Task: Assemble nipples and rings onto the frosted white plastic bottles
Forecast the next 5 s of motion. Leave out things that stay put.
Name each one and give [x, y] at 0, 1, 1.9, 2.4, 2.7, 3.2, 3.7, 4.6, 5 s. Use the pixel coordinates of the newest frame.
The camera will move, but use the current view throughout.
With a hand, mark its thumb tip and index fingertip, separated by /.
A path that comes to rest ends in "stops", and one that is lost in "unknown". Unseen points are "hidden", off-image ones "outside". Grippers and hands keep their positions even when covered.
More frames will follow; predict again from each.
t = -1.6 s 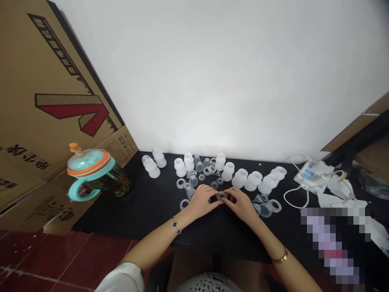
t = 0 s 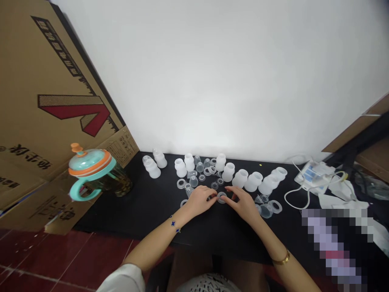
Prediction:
frosted white plastic bottle: [240, 179] [240, 179] [240, 181] [229, 185] [219, 191] [212, 184] [210, 181] [213, 185] [217, 191]
clear nipple with screw ring: [222, 197] [222, 198] [222, 198] [222, 198] [222, 198] [222, 198] [221, 197] [230, 190] [233, 186]
left hand: [218, 198]/[218, 197] [208, 191]/[201, 202] [214, 193]/[211, 197] [218, 195]/[215, 181] [214, 193]/[216, 181] [214, 189]/[212, 179] [213, 187]/[210, 178] [216, 189]/[216, 182] [220, 194]/[221, 188]
right hand: [223, 196]/[225, 189] [244, 182]/[245, 172] [244, 184]/[245, 183] [238, 195]/[238, 193] [228, 202]/[225, 200] [229, 195]/[227, 184] [223, 196]/[221, 192] [233, 186]/[232, 188] [237, 184]/[233, 185]

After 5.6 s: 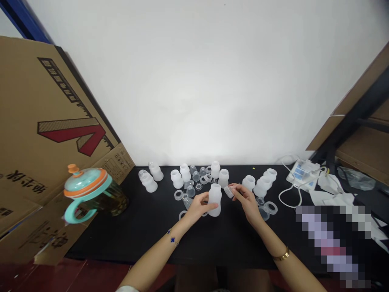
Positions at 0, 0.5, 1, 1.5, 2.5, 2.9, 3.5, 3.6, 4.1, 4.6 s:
left hand: [219, 205]/[218, 195] [220, 213]/[217, 196] [218, 208]/[217, 195] [219, 208]/[218, 199] [221, 210]/[219, 201] [221, 210]/[219, 201] [219, 206]/[221, 203] [218, 205]/[221, 203] [216, 203]/[221, 201] [216, 201]/[221, 200]

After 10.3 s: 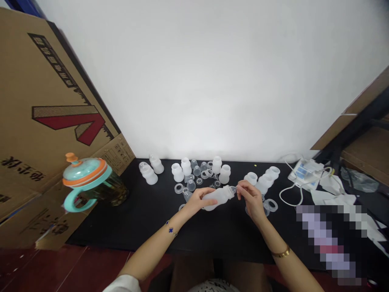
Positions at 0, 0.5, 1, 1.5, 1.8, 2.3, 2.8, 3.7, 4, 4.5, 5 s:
right hand: [238, 187]/[238, 188] [238, 187]/[236, 187] [238, 188]/[237, 189] [237, 188]/[237, 186] [237, 188]/[235, 186] [237, 188]/[237, 190] [236, 188]/[236, 187] [234, 191]/[233, 190] [233, 191]/[234, 191] [232, 189]/[236, 194] [232, 187]/[238, 197]

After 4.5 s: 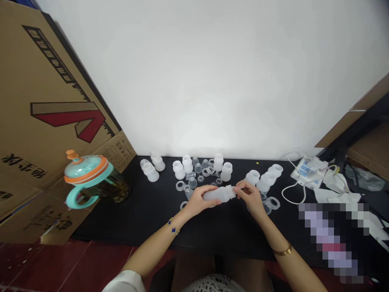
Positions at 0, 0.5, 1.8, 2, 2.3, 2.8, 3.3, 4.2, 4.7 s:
left hand: [221, 202]/[219, 190] [222, 203]/[220, 187] [216, 192]/[219, 194] [215, 190]/[219, 195] [211, 188]/[219, 203] [217, 198]/[221, 196] [217, 194]/[220, 195] [217, 199]/[222, 195] [215, 192]/[223, 197]
right hand: [233, 187]/[238, 192] [233, 185]/[240, 195] [230, 194]/[227, 186] [231, 195]/[227, 186] [231, 198]/[226, 187] [228, 202]/[227, 188] [228, 200]/[226, 188] [231, 198]/[229, 186] [232, 199]/[228, 186]

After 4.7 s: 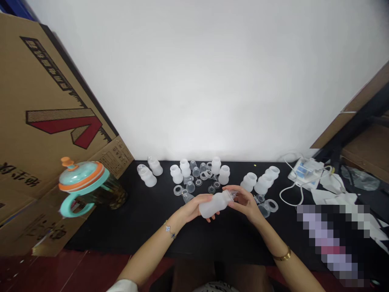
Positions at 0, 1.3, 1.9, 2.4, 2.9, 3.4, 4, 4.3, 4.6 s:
left hand: [213, 196]/[221, 201] [215, 205]/[218, 193] [211, 202]/[221, 198] [218, 206]/[215, 191] [212, 191]/[213, 196] [215, 199]/[217, 199] [214, 197]/[219, 202] [211, 195]/[218, 209] [211, 197]/[219, 206]
right hand: [229, 202]/[226, 190] [226, 194]/[228, 192] [227, 190]/[228, 198] [228, 191]/[226, 189] [225, 201]/[224, 188] [225, 204]/[224, 191] [226, 206]/[224, 192] [226, 210]/[222, 193] [226, 211]/[222, 195]

